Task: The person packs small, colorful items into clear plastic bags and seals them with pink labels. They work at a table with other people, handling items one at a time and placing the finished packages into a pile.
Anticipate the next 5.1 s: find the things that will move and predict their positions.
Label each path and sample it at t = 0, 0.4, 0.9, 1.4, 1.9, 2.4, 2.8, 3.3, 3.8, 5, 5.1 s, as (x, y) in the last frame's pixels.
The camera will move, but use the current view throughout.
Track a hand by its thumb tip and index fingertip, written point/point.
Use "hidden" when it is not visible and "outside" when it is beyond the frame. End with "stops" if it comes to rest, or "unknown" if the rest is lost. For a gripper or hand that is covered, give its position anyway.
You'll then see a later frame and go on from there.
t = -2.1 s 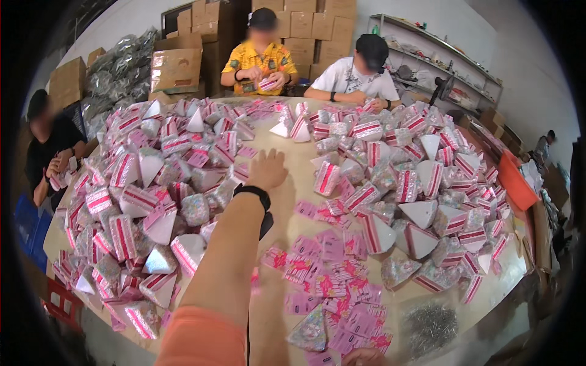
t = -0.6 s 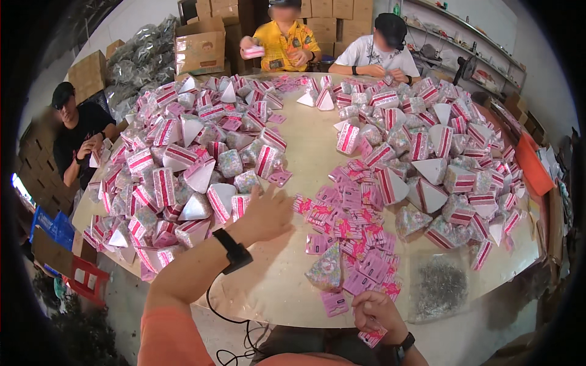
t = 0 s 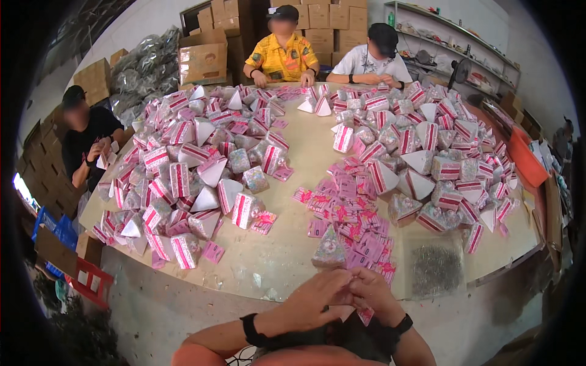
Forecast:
wrapped cake-slice toy with sprinkles: (330, 250) (330, 250) (330, 250) (330, 250) (329, 245) (315, 247) (304, 247) (300, 246) (296, 254) (261, 256) (261, 256)
pink label card: (365, 315) (362, 329) (355, 343) hidden hidden hidden hidden (330, 305) (322, 300) hidden hidden
left hand: (345, 308)/(349, 280) (344, 316)/(351, 293) (336, 322)/(331, 318) (329, 307)/(327, 312) (326, 247)/(316, 227) (312, 249)/(311, 233) (300, 245)/(299, 233) (297, 248)/(295, 234) (296, 267)/(291, 237) (282, 274)/(239, 231) (283, 274)/(238, 232)
right hand: (350, 282)/(344, 277) (345, 298)/(341, 284) (339, 315)/(335, 312) (335, 317)/(338, 313) (348, 313)/(352, 307) (328, 315)/(327, 315) (329, 282)/(325, 285) (326, 266)/(317, 266) (322, 261)/(312, 257) (281, 284)/(280, 277) (280, 285)/(282, 280)

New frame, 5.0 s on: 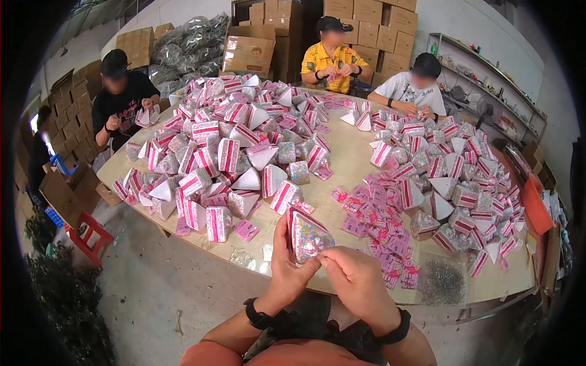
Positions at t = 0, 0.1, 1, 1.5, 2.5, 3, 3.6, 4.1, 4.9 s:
left hand: (323, 256)/(289, 212) (323, 257)/(288, 212) (318, 257)/(287, 215) (315, 255)/(292, 215) (265, 136)/(265, 129) (314, 282)/(320, 267) (324, 282)/(335, 258) (336, 281)/(344, 260) (341, 284)/(349, 262)
right hand: (327, 262)/(326, 257) (327, 262)/(328, 259) (331, 258)/(331, 257) (329, 255)/(334, 252) (361, 285)/(356, 284) (441, 277)/(440, 276) (428, 274)/(429, 266) (440, 268)/(440, 269) (453, 266)/(454, 266)

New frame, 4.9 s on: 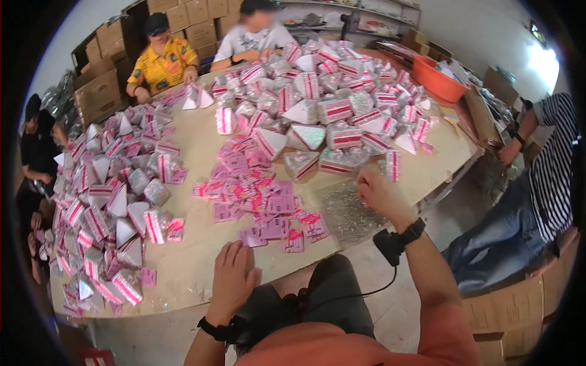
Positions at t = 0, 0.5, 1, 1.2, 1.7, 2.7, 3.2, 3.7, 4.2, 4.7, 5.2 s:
pink label card: (253, 237) (256, 235) (249, 246) (251, 248) (226, 238) (249, 262) (247, 273) (286, 286) (284, 288) (272, 296) hidden
left hand: (254, 272)/(245, 249) (256, 250)/(249, 222) (253, 259)/(233, 226) (256, 262)/(233, 228) (210, 242)/(232, 232) (236, 261)/(224, 241) (239, 253)/(236, 254) (245, 259)/(236, 234) (238, 274)/(235, 260) (244, 266)/(240, 271) (243, 251)/(243, 260)
right hand: (362, 187)/(362, 186) (363, 186)/(365, 187) (334, 206)/(332, 204) (297, 225)/(297, 225) (275, 234)/(278, 232) (251, 236)/(253, 233) (246, 253)/(238, 249) (250, 258)/(256, 262) (247, 262)/(251, 268) (245, 272)/(246, 262) (255, 264)/(255, 255)

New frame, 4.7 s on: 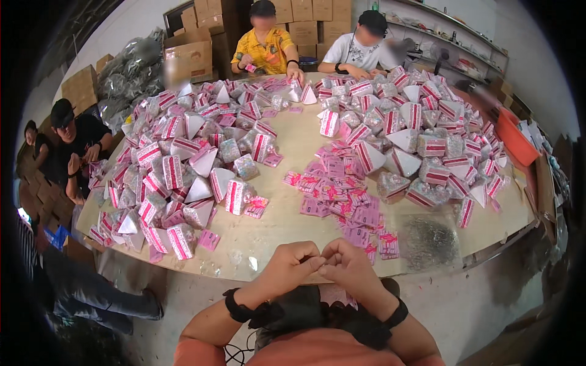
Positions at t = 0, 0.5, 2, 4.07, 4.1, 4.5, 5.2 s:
wrapped cake-slice toy with sprinkles: (392, 186) (392, 186) (359, 178) (277, 238) stops
pink label card: (336, 295) hidden (374, 294) hidden hidden hidden hidden
left hand: (321, 260)/(315, 263) (322, 246)/(318, 255) (355, 196)/(342, 165) (286, 259)/(265, 232) (286, 259)/(265, 232) (287, 258)/(265, 231) (295, 261)/(262, 232)
right hand: (320, 266)/(323, 257) (329, 261)/(332, 254) (361, 267)/(356, 262) (305, 260)/(301, 250) (305, 260)/(301, 250) (305, 258)/(303, 251) (312, 258)/(309, 252)

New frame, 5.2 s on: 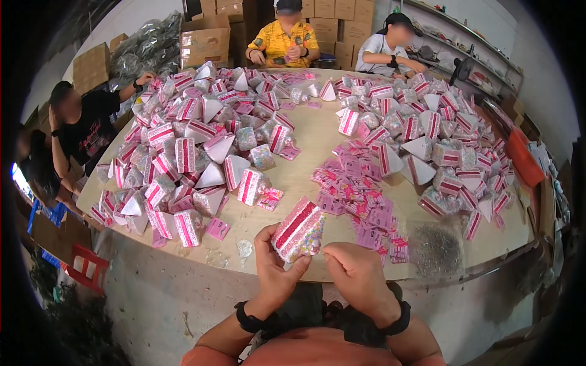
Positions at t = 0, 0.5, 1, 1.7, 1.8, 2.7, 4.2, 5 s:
wrapped cake-slice toy with sprinkles: (299, 231) (303, 233) (297, 234) (294, 234) (290, 234) (303, 227) (312, 229) (312, 229)
left hand: (311, 257)/(279, 225) (310, 256)/(286, 228) (307, 258)/(272, 228) (306, 261)/(283, 221) (308, 261)/(283, 221) (285, 228)/(271, 215) (331, 276)/(328, 272) (314, 279)/(312, 284)
right hand: (330, 256)/(327, 250) (328, 257)/(323, 249) (327, 256)/(322, 252) (323, 257)/(319, 254) (320, 255)/(315, 254) (319, 250)/(312, 253) (338, 270)/(338, 266) (322, 288)/(319, 281)

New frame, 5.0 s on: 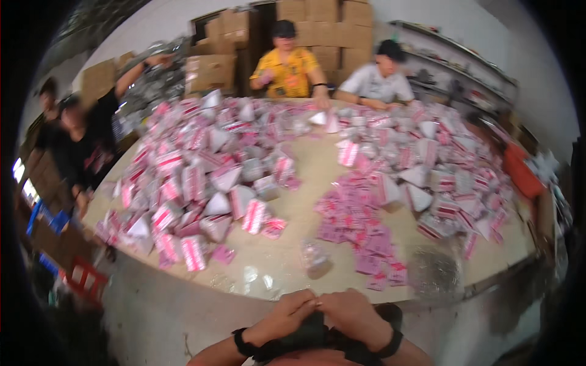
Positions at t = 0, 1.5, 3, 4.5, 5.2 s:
wrapped cake-slice toy with sprinkles: (314, 257) (314, 257) (338, 258) (300, 249) (297, 252)
left hand: (316, 302)/(314, 306) (303, 287)/(302, 288) (332, 267)/(338, 232) (309, 267)/(281, 244) (313, 273)/(274, 246)
right hand: (324, 311)/(321, 303) (330, 314)/(331, 308) (338, 296)/(336, 294) (324, 274)/(327, 262) (329, 266)/(325, 262)

